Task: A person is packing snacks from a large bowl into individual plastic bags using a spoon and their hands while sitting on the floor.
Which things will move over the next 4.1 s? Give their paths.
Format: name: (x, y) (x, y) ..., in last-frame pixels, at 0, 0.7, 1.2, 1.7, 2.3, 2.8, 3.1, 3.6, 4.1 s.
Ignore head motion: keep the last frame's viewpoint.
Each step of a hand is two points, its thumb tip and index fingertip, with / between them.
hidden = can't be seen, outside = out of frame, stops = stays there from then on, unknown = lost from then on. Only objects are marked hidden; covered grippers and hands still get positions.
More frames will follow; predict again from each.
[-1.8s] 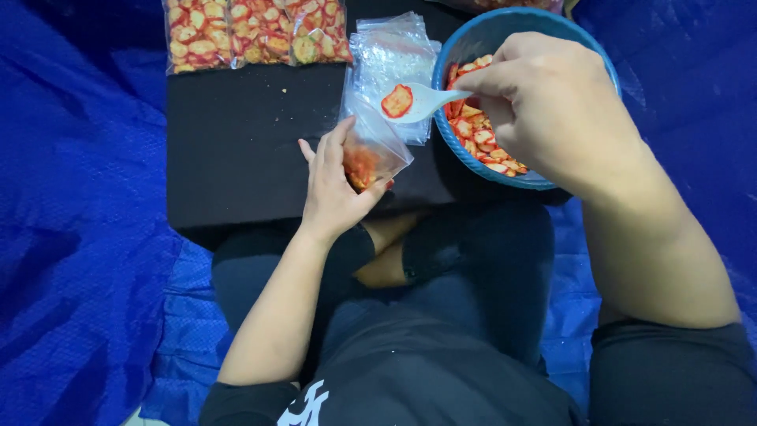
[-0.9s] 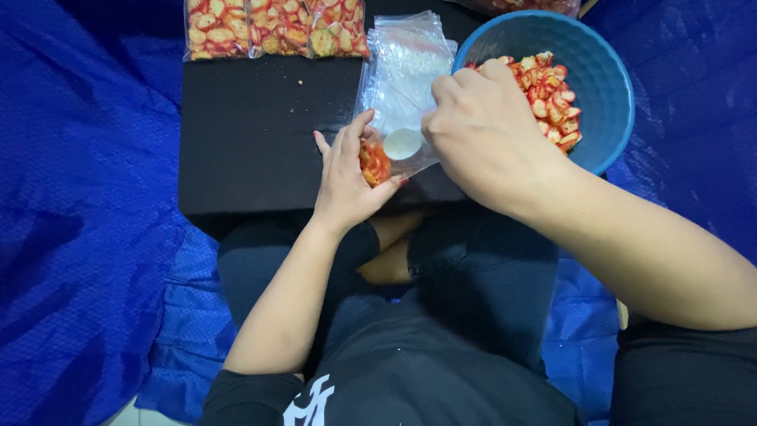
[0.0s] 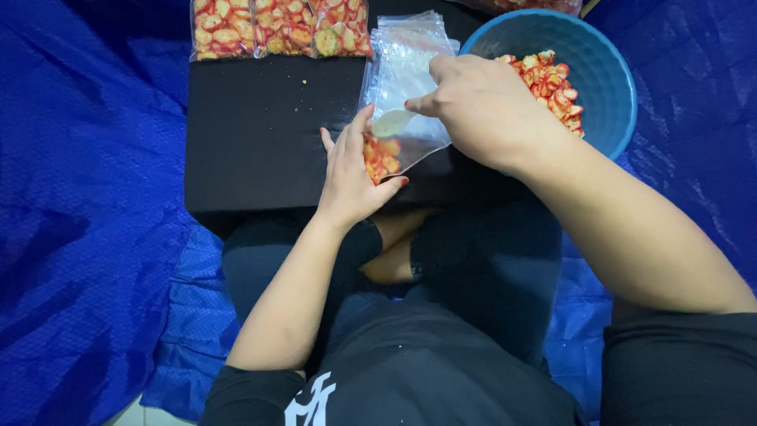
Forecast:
white plastic spoon: (407, 116) (502, 89) (553, 122) (532, 141) (537, 140) (538, 135) (547, 122) (488, 107) (446, 121)
left hand: (402, 182)/(370, 107) (385, 176)/(360, 108) (380, 175)/(367, 109) (384, 177)/(366, 110) (385, 178)/(366, 112) stops
right hand: (439, 105)/(410, 98) (559, 93)/(531, 77) (574, 155)/(569, 122) (575, 144)/(556, 141) (579, 143)/(557, 141) (577, 139)/(558, 138) (600, 137)/(576, 119) (544, 123)/(516, 93) (481, 128)/(461, 108)

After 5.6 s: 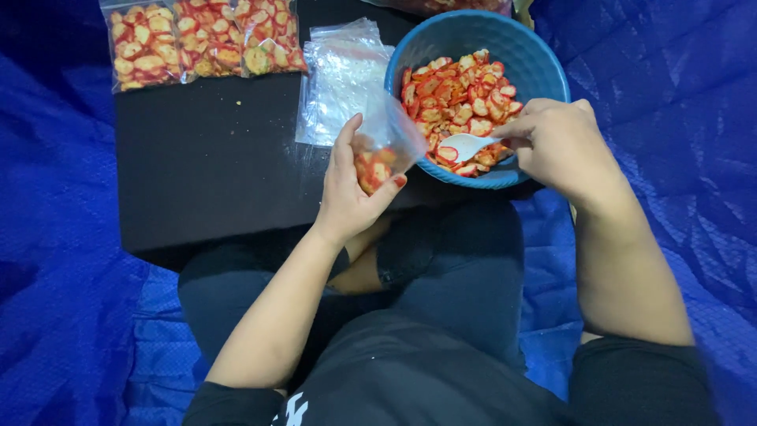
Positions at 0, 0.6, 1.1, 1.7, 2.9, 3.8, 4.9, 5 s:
white plastic spoon: (483, 142) (496, 123) (477, 103) (419, 86) (469, 109) stops
clear zip bag partly filled with snacks: (384, 148) (392, 152) (399, 134) (378, 131) (321, 139) (294, 134) (323, 161) (318, 159)
left hand: (408, 181)/(357, 116) (415, 193)/(370, 117) (434, 175)/(380, 96) (409, 152)/(363, 94) (300, 183)/(280, 121) (326, 181)/(310, 163) (327, 184)/(318, 161) (316, 179)/(313, 167)
right hand: (518, 141)/(502, 143) (540, 130)/(521, 111) (527, 102)/(511, 83) (448, 96)/(431, 75) (332, 192)/(327, 154) (336, 179)/(331, 147) (339, 178)/(332, 153) (335, 183)/(328, 141)

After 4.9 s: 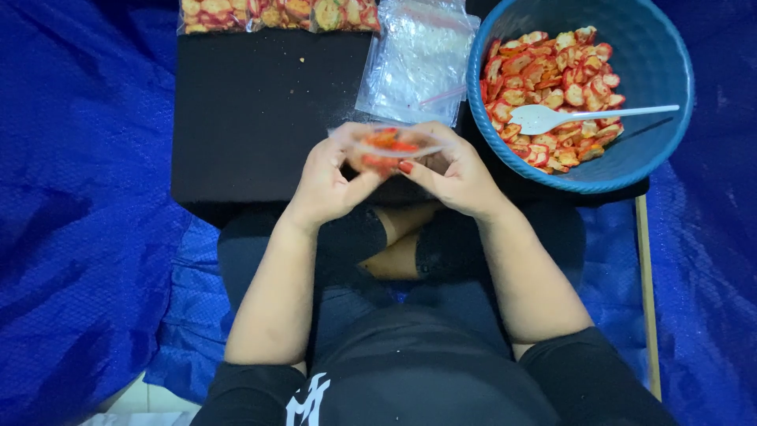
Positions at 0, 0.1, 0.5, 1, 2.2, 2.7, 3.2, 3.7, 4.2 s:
left hand: (389, 171)/(384, 146) (378, 164)/(377, 151) (383, 161)/(377, 143) (360, 142)/(379, 141) (386, 172)/(385, 138) (389, 174)/(382, 135) (395, 179)/(386, 138) stops
right hand: (402, 166)/(398, 138) (397, 171)/(397, 125) (404, 165)/(401, 157) (410, 152)/(407, 129) (409, 136)/(413, 134) (402, 144)/(398, 139) (401, 148)/(408, 152) (401, 149)/(406, 148) (399, 152)/(401, 159)

